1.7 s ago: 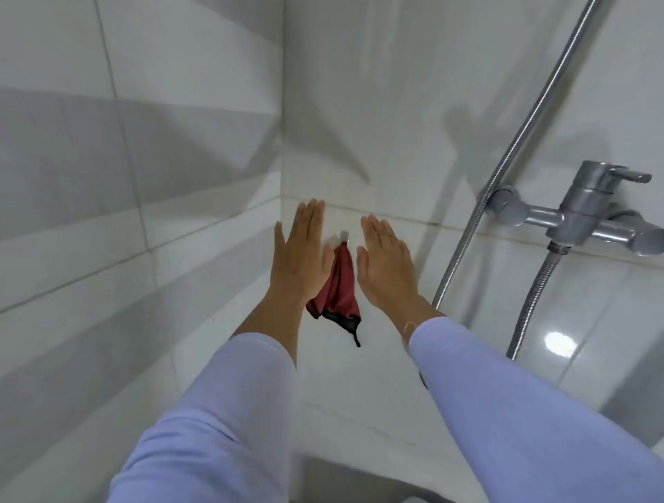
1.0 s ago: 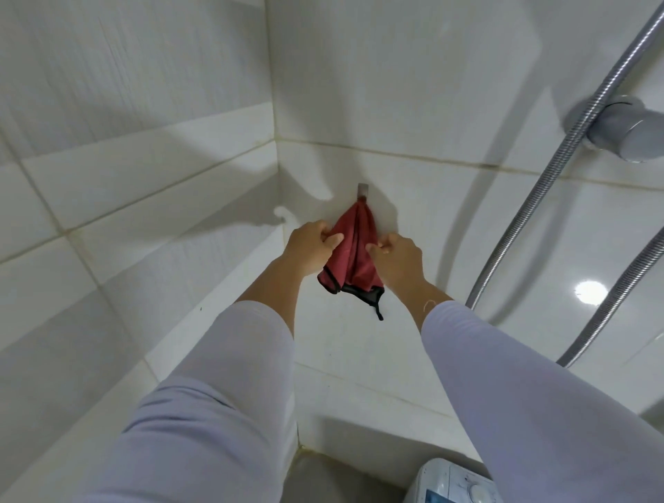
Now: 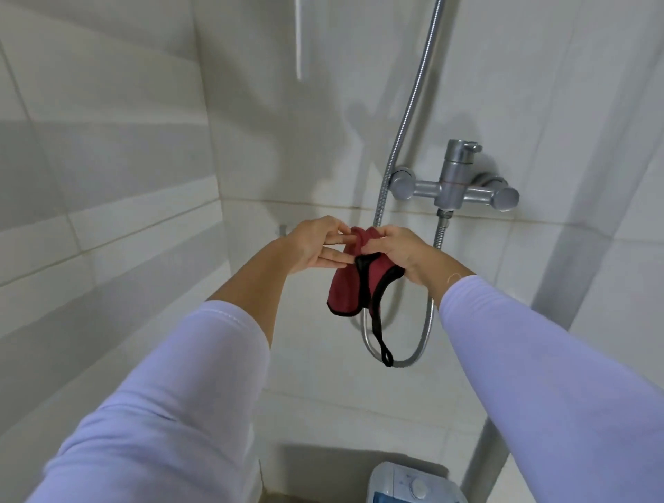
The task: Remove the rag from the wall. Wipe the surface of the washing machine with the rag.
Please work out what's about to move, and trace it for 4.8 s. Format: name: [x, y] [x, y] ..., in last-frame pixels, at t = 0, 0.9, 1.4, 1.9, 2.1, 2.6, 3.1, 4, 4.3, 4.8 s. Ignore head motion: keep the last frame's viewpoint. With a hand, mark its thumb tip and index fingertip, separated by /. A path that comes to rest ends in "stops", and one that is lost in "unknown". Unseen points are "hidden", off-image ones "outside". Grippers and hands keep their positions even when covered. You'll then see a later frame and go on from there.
red rag with black trim: [362, 272] [479, 320] [477, 387] [469, 456] [470, 487] outside outside [452, 493] outside [460, 490]
left hand: [339, 228]/[352, 235] [459, 301]/[478, 310] [460, 377]/[476, 368] [450, 456]/[456, 437] [447, 482]/[453, 460] outside outside/[431, 496] outside/[417, 476] outside/[417, 479] outside/[417, 482]
right hand: [358, 250]/[361, 242] [503, 324]/[484, 310] [477, 391]/[476, 371] [474, 462]/[465, 448] [474, 490]/[467, 477] outside outside [457, 494]/[453, 482] outside/[447, 495] [468, 496]/[455, 480]

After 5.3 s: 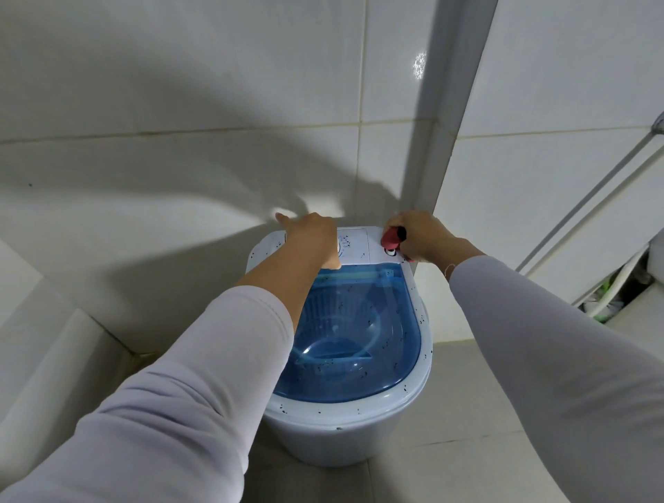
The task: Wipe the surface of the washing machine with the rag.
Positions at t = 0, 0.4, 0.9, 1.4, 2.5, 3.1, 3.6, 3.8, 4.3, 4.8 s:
red rag with black trim: [392, 239] [408, 250] [418, 274] [426, 304] [438, 360] [433, 364] [401, 395] [382, 404] [335, 413] [290, 415]
left hand: [332, 261]/[321, 246] [333, 261]/[323, 241] [336, 262]/[323, 233] [331, 305]/[302, 244] [336, 349]/[313, 259] [306, 356]/[278, 269] [261, 376]/[247, 287] [260, 387]/[241, 292] [269, 400]/[236, 295] [263, 405]/[216, 303]
right hand: [409, 245]/[385, 236] [411, 251]/[399, 243] [424, 270]/[403, 269] [424, 301]/[412, 297] [441, 359]/[423, 341] [431, 369]/[429, 342] [404, 401]/[399, 374] [384, 409]/[379, 377] [328, 415]/[335, 386] [286, 419]/[284, 392]

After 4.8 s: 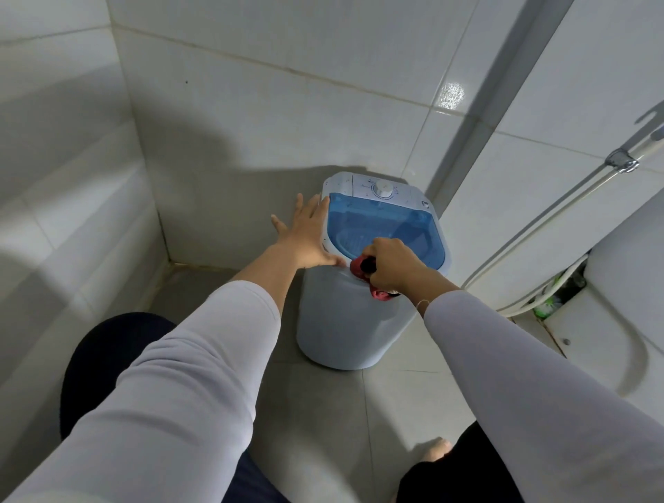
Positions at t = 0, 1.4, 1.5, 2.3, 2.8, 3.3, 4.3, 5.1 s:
red rag with black trim: [365, 271] [344, 244] [340, 240] [333, 210] [331, 197] [332, 199] [337, 193] [328, 179]
left hand: [347, 263]/[324, 193] [369, 272]/[304, 231] [368, 272]/[304, 230] [361, 270]/[305, 230] [329, 214]/[284, 180] [331, 223]/[293, 176] [326, 210]/[289, 170] [327, 210]/[302, 166]
right hand: [366, 269]/[360, 259] [359, 246]/[330, 246] [355, 240]/[327, 242] [343, 207]/[322, 204] [341, 193]/[318, 195] [336, 199]/[321, 198] [343, 195]/[327, 191] [330, 181]/[323, 175]

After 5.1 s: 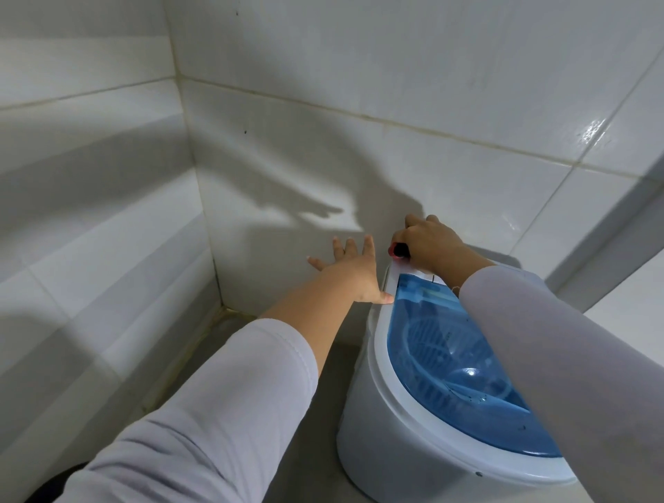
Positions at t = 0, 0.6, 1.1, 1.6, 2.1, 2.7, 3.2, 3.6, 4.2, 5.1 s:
red rag with black trim: [399, 250] [447, 230] [448, 241] [438, 261] [450, 272] [467, 256] [503, 260] [510, 281] [517, 279] [508, 283]
left hand: [392, 299]/[367, 233] [389, 298]/[368, 227] [397, 290]/[376, 222] stops
right hand: [402, 254]/[394, 243] [456, 234]/[440, 227] [454, 246]/[440, 232] [459, 265]/[425, 252] [468, 267]/[443, 273] [481, 257]/[461, 263] [509, 264]/[486, 260] [522, 292]/[503, 278] [539, 286]/[505, 278] [512, 295]/[488, 285]

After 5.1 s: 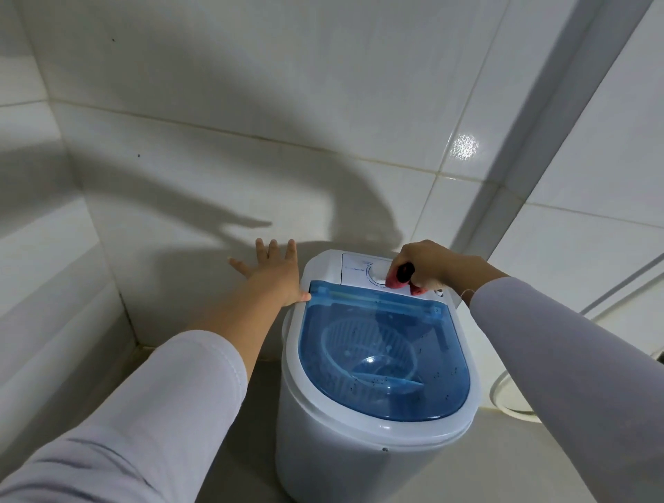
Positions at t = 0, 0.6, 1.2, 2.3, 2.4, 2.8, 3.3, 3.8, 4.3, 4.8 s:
red rag with black trim: [402, 276] [394, 251] [329, 272] [309, 292] [310, 291] [343, 293] [375, 294] [422, 303] [441, 298] [308, 310]
left hand: [310, 294]/[289, 236] [309, 313]/[275, 254] [305, 354]/[272, 274] [305, 355]/[268, 274] [305, 355]/[268, 276] [304, 356]/[270, 275] [303, 355]/[278, 274] [303, 355]/[284, 274] [301, 354]/[286, 271] [303, 353]/[273, 276]
right hand: [405, 285]/[387, 280] [402, 244]/[403, 241] [343, 274]/[349, 244] [324, 294]/[306, 280] [331, 295]/[312, 281] [367, 294]/[344, 288] [396, 296]/[384, 288] [447, 309]/[436, 299] [449, 304]/[458, 298] [317, 300]/[302, 303]

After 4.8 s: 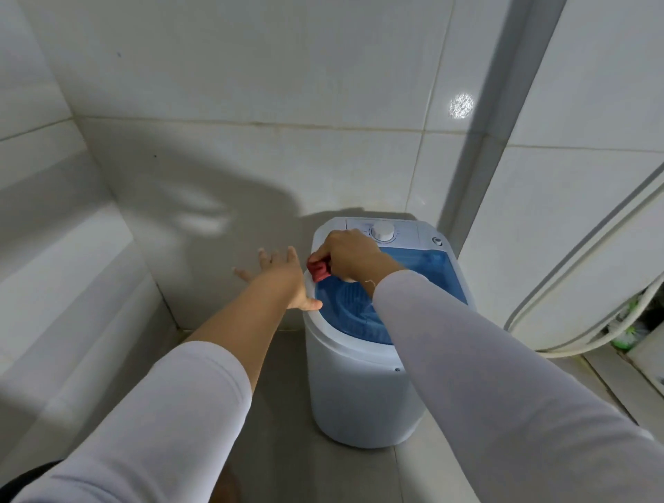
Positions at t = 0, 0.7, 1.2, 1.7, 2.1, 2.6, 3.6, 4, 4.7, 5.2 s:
red rag with black trim: [320, 270] [347, 271] [382, 271] [429, 273] [452, 276] [342, 269] [350, 286] [383, 286] [437, 290] [460, 293]
left hand: [320, 305]/[286, 245] [319, 304]/[289, 248] [319, 305]/[291, 250] [319, 304]/[293, 248] [319, 304]/[292, 248] [325, 313]/[283, 258] [325, 315]/[283, 256] [324, 315]/[283, 257] [324, 314]/[285, 255] [327, 312]/[289, 250]
right hand: [326, 260]/[314, 265] [357, 265]/[341, 264] [394, 270]/[374, 262] [442, 278]/[423, 269] [463, 283]/[456, 276] [356, 261]/[332, 256] [368, 285]/[343, 282] [398, 289]/[375, 282] [452, 304]/[427, 288] [454, 298]/[457, 285]

